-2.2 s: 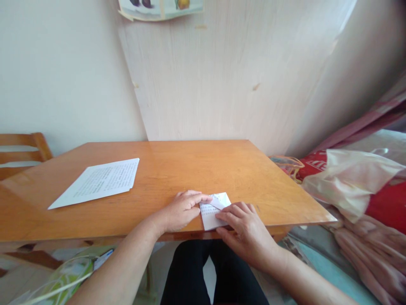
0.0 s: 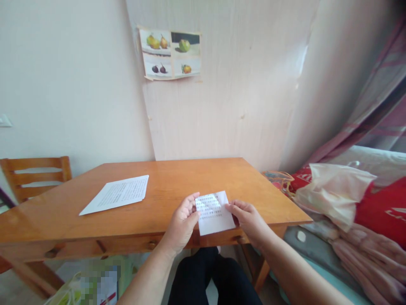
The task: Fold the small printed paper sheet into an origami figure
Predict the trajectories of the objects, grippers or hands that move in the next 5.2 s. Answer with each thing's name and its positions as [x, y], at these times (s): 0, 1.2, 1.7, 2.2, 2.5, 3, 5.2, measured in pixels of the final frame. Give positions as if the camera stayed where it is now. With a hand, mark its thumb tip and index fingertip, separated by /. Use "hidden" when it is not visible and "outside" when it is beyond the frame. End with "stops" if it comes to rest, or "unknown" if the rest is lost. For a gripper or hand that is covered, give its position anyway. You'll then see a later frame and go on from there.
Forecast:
small folded printed paper sheet: [214, 213] [218, 206] [220, 206] [221, 205] [215, 207] [212, 204] [220, 229]
left hand: [202, 212]/[200, 195] [213, 228]/[209, 204] [209, 224]/[210, 204] [207, 219]/[214, 206] [204, 209]/[207, 201] [212, 207]/[209, 207] [185, 229]/[196, 218]
right hand: [226, 204]/[230, 216] [232, 200]/[233, 210] [233, 200]/[238, 213] [232, 200]/[236, 213] [228, 203]/[219, 204] [207, 224]/[211, 198] [242, 205]/[240, 200]

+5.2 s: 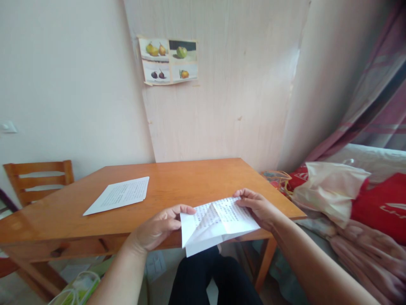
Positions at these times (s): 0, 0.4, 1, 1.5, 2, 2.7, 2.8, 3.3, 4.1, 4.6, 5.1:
small folded printed paper sheet: [217, 224] [217, 242] [204, 210] [205, 206] [210, 208] [207, 203] [207, 204] [207, 205] [208, 209] [203, 207] [203, 208]
left hand: [183, 224]/[194, 214] [207, 223]/[211, 218] [198, 201]/[196, 202] [191, 203]/[187, 199] [197, 209]/[202, 208] [206, 208]/[207, 214] [206, 208]/[206, 212] [204, 211]/[202, 201] [200, 222]/[207, 223] [204, 224]/[208, 216] [204, 225]/[207, 223]
right hand: [238, 202]/[236, 197] [229, 208]/[221, 193] [221, 205]/[218, 204] [226, 207]/[225, 196] [229, 202]/[219, 190] [211, 208]/[206, 202] [211, 214]/[205, 209] [215, 223]/[215, 202] [229, 221]/[226, 221] [216, 199]/[221, 204] [221, 202]/[224, 206]

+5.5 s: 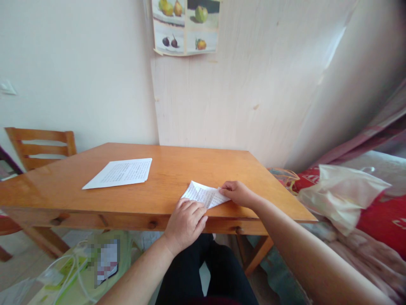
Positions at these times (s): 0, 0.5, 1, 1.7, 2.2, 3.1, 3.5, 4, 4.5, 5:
left hand: [206, 217]/[209, 213] [208, 220]/[212, 205] [208, 223]/[212, 209] [204, 220]/[206, 215] [219, 217]/[218, 205] [221, 223]/[219, 204] [221, 223]/[219, 204] [221, 225]/[219, 205] [225, 229]/[220, 205] [218, 234]/[215, 207]
right hand: [221, 191]/[224, 195] [219, 191]/[221, 193] [219, 191]/[221, 193] [217, 193]/[220, 192] [217, 193]/[220, 192] [220, 198]/[218, 195] [218, 218]/[216, 202] [231, 210]/[230, 200] [228, 211]/[221, 201] [221, 214]/[218, 206]

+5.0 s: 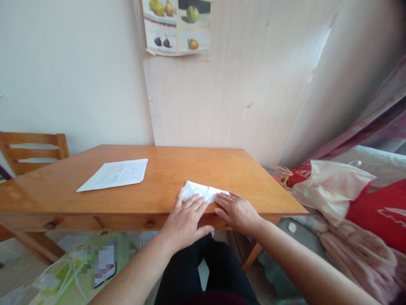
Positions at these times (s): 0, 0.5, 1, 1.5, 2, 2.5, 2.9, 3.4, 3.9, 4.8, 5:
small folded printed paper sheet: [203, 194] [202, 196] [199, 197] [202, 190] [205, 203] [203, 201] [201, 196] stops
left hand: [214, 229]/[210, 204] [203, 222]/[203, 209] [201, 204]/[203, 206] [188, 184]/[190, 185] [189, 203]/[192, 200] [189, 203]/[194, 203] [188, 203]/[190, 205] [190, 199]/[187, 206] [193, 201]/[188, 206] [194, 204]/[205, 202] [193, 204]/[204, 202]
right hand: [217, 211]/[214, 203] [216, 218]/[214, 204] [222, 209]/[216, 194] [219, 193]/[221, 176] [220, 198]/[216, 189] [215, 219]/[209, 212] [210, 199]/[217, 205] [212, 197]/[215, 192] [212, 199]/[214, 197] [211, 200]/[214, 203] [216, 202]/[217, 201]

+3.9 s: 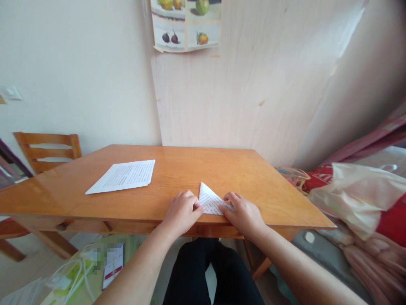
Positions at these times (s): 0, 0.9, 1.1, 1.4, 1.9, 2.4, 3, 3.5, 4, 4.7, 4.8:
small folded printed paper sheet: [211, 202] [211, 202] [212, 203] [213, 204] [213, 203] [212, 203] [213, 212] [216, 199] [226, 227] [222, 249] [221, 249]
left hand: [203, 207]/[197, 212] [203, 211]/[215, 209] [203, 211]/[215, 208] [203, 212]/[215, 209] [202, 213]/[215, 210] [202, 212]/[215, 209] [204, 226]/[214, 219] [203, 207]/[209, 197] [206, 219]/[218, 216] [207, 231]/[219, 226] [206, 231]/[218, 225]
right hand: [223, 206]/[225, 203] [223, 207]/[225, 209] [227, 209]/[228, 208] [237, 211]/[236, 208] [237, 208]/[232, 203] [226, 231]/[220, 213] [242, 227]/[235, 225] [244, 212]/[240, 196] [247, 216]/[231, 225] [234, 231]/[226, 237] [233, 231]/[225, 236]

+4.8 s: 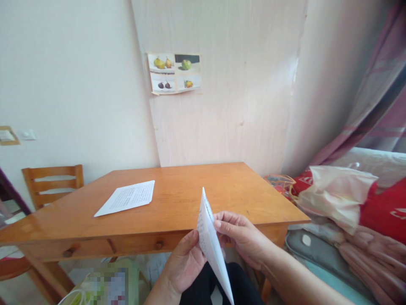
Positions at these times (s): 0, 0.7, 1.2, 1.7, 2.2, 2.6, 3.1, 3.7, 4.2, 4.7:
small folded printed paper sheet: [211, 241] [211, 241] [213, 231] [212, 223] [212, 219] [213, 220] [217, 226] [211, 222] [213, 225] [206, 218]
left hand: [200, 231]/[210, 226] [199, 232]/[206, 227] [198, 228]/[202, 230] [199, 225]/[197, 213] [206, 232]/[202, 213] [210, 239]/[204, 215] [212, 241]/[213, 224] [202, 236]/[206, 247] [205, 237]/[209, 242] [202, 231]/[207, 231]
right hand: [216, 223]/[213, 230] [216, 224]/[214, 212] [219, 237]/[219, 243] [223, 230]/[225, 237] [225, 225]/[225, 230] [223, 226]/[225, 233] [215, 219]/[217, 228] [216, 237]/[217, 234] [221, 232]/[215, 225] [213, 222]/[212, 221]

